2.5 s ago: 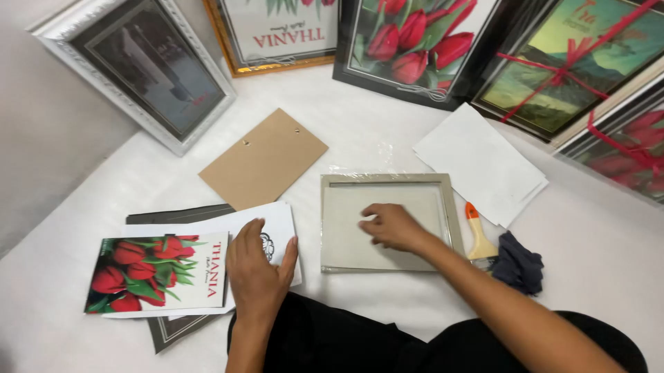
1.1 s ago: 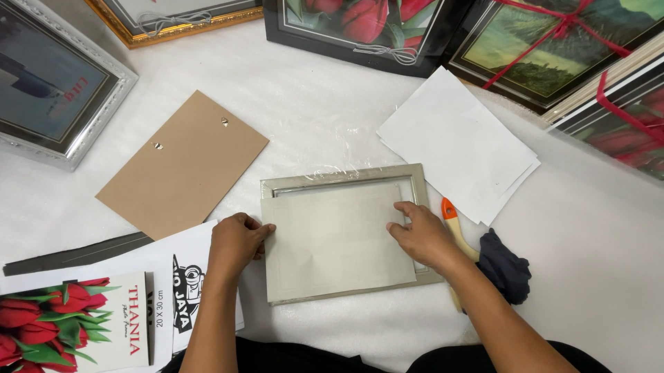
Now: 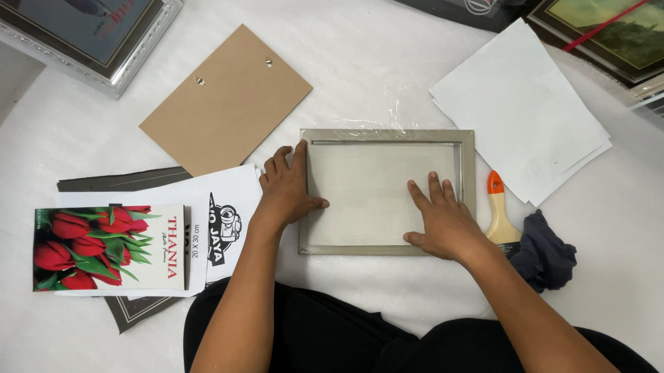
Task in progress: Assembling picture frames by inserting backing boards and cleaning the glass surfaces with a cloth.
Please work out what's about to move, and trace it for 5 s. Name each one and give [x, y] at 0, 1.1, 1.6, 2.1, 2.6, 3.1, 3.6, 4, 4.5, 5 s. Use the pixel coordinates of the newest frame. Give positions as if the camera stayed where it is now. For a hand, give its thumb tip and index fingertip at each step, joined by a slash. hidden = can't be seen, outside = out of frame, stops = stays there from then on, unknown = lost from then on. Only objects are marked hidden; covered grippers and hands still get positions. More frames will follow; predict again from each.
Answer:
left hand: [325, 205]/[301, 143] [336, 201]/[321, 146] [348, 226]/[343, 160] [352, 218]/[341, 155] [334, 186]/[282, 157] [320, 179]/[293, 170] [328, 181]/[297, 171] [327, 199]/[297, 171] [329, 199]/[297, 172] [325, 184]/[296, 179]
right hand: [410, 235]/[413, 185] [419, 223]/[422, 178] [435, 223]/[438, 162] [436, 225]/[440, 164] [437, 206]/[456, 161] [440, 206]/[458, 162] [428, 199]/[456, 157] [427, 225]/[452, 161] [428, 223]/[452, 159] [434, 220]/[452, 161]

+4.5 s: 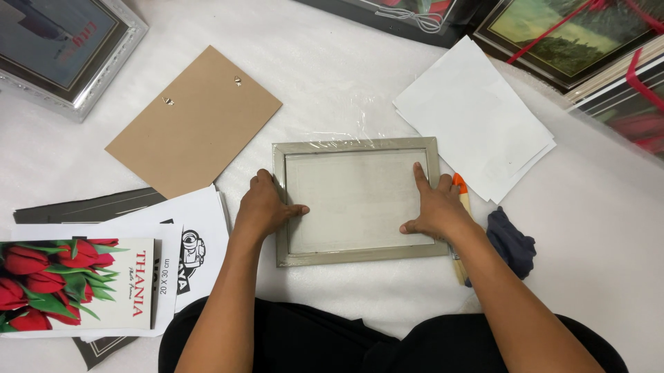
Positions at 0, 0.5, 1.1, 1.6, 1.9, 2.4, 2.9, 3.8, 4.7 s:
clear plastic film: [351, 118] [351, 118] [351, 118] [351, 118] [351, 118] [351, 118] [351, 118] [358, 118] [374, 219]
left hand: [306, 211]/[272, 187] [301, 197]/[272, 194] [302, 197]/[273, 194] [303, 199]/[274, 195] [305, 198]/[274, 194] [328, 209]/[310, 168] [334, 225]/[327, 182] [305, 106]/[307, 77] [321, 255]/[323, 239]
right hand: [402, 229]/[420, 167] [407, 226]/[420, 169] [405, 227]/[420, 169] [404, 227]/[419, 170] [406, 226]/[420, 169] [386, 229]/[393, 172] [387, 229]/[391, 175] [392, 227]/[395, 173] [458, 182]/[455, 148]

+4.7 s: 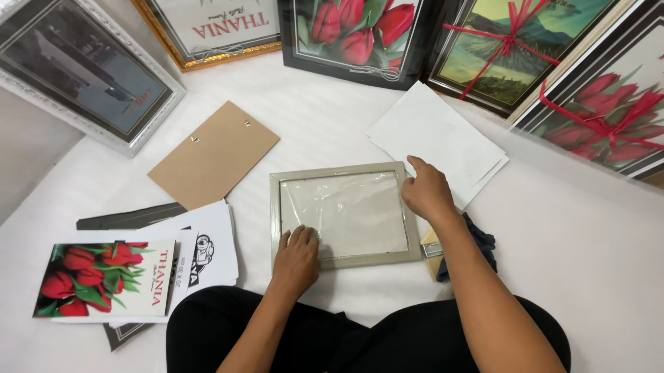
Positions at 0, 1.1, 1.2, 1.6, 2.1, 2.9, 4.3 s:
clear plastic film: [341, 209] [342, 224] [343, 222] [345, 216] [333, 199] [328, 194] [331, 186]
left hand: [311, 257]/[312, 244] [329, 269]/[319, 249] [326, 259]/[319, 245] [329, 250]/[324, 244] [360, 271]/[356, 220] [353, 259]/[354, 225] [341, 239]/[322, 193]
right hand: [414, 186]/[412, 162] [388, 224]/[374, 204] [383, 225]/[367, 205] [409, 211]/[397, 195] [348, 209]/[361, 185] [362, 216]/[359, 192] [366, 228]/[363, 192]

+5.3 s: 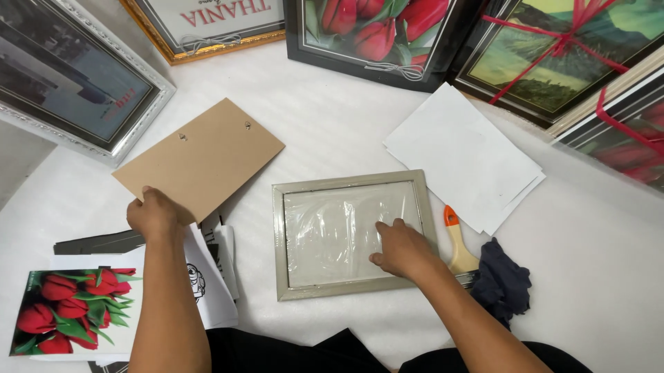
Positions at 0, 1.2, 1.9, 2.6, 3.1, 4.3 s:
brown backing board: [200, 161] [372, 210] [369, 185] [462, 110] [366, 200] [363, 212]
clear plastic film: [349, 224] [349, 224] [349, 224] [361, 225] [347, 249] [341, 271]
left hand: [146, 188]/[153, 196] [287, 204]/[298, 201] [286, 192]/[286, 181] [372, 299]/[384, 241] [366, 283]/[379, 253] [329, 201]/[295, 161]
right hand: [377, 257]/[382, 227] [421, 171]/[440, 141] [440, 169]/[446, 158] [558, 149]/[547, 153] [437, 171]/[436, 170] [400, 211]/[422, 185]

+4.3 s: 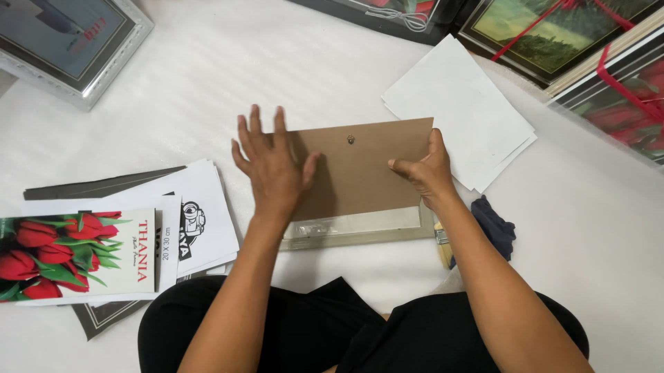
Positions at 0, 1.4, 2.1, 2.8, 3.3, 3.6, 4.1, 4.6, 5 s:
brown backing board: [350, 169] [347, 185] [346, 186] [345, 187] [345, 190] [348, 192] [354, 190] [354, 191] [347, 189]
left hand: [316, 155]/[281, 109] [275, 179]/[271, 163] [268, 184]/[264, 168] [385, 209]/[348, 169] [420, 203]/[363, 164] [421, 200]/[366, 161] [425, 200]/[373, 158] [420, 197]/[374, 157] [415, 197]/[368, 158]
right hand: [389, 168]/[412, 141] [406, 181]/[408, 138] [419, 177]/[411, 169] [422, 163]/[420, 155] [416, 169]/[415, 162] [423, 177]/[421, 165] [416, 177]/[428, 175] [406, 174]/[426, 173] [412, 174]/[427, 173]

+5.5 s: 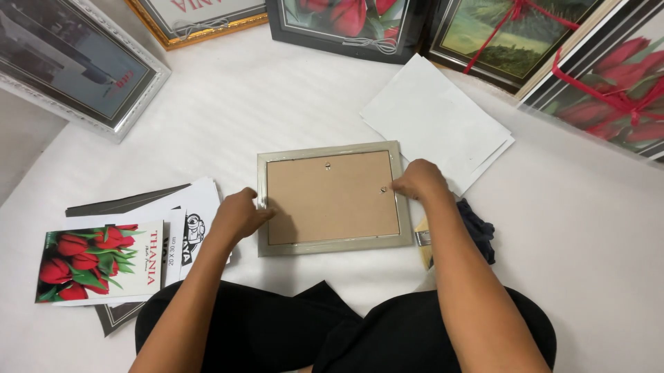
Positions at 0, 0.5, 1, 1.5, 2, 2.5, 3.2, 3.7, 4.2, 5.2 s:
paintbrush with orange-tipped handle: [422, 230] [421, 213] [280, 197] [303, 217] [362, 219] [392, 169] [266, 155] [376, 139] [318, 188] [332, 181]
left hand: [273, 211]/[252, 198] [265, 198]/[251, 193] [267, 200]/[252, 196] [287, 200]/[245, 166] [289, 201]/[244, 165] [290, 200]/[246, 164] [259, 163]/[250, 162] [268, 169]/[247, 162] [274, 183]/[240, 157] [274, 180]/[254, 156]
right hand: [394, 188]/[411, 181] [423, 198]/[437, 194] [301, 207]/[299, 197] [311, 232]/[308, 221] [371, 232]/[362, 216] [397, 175]/[398, 163] [270, 159]/[273, 152] [387, 141]/[388, 128] [329, 196]/[327, 181] [338, 193]/[332, 180]

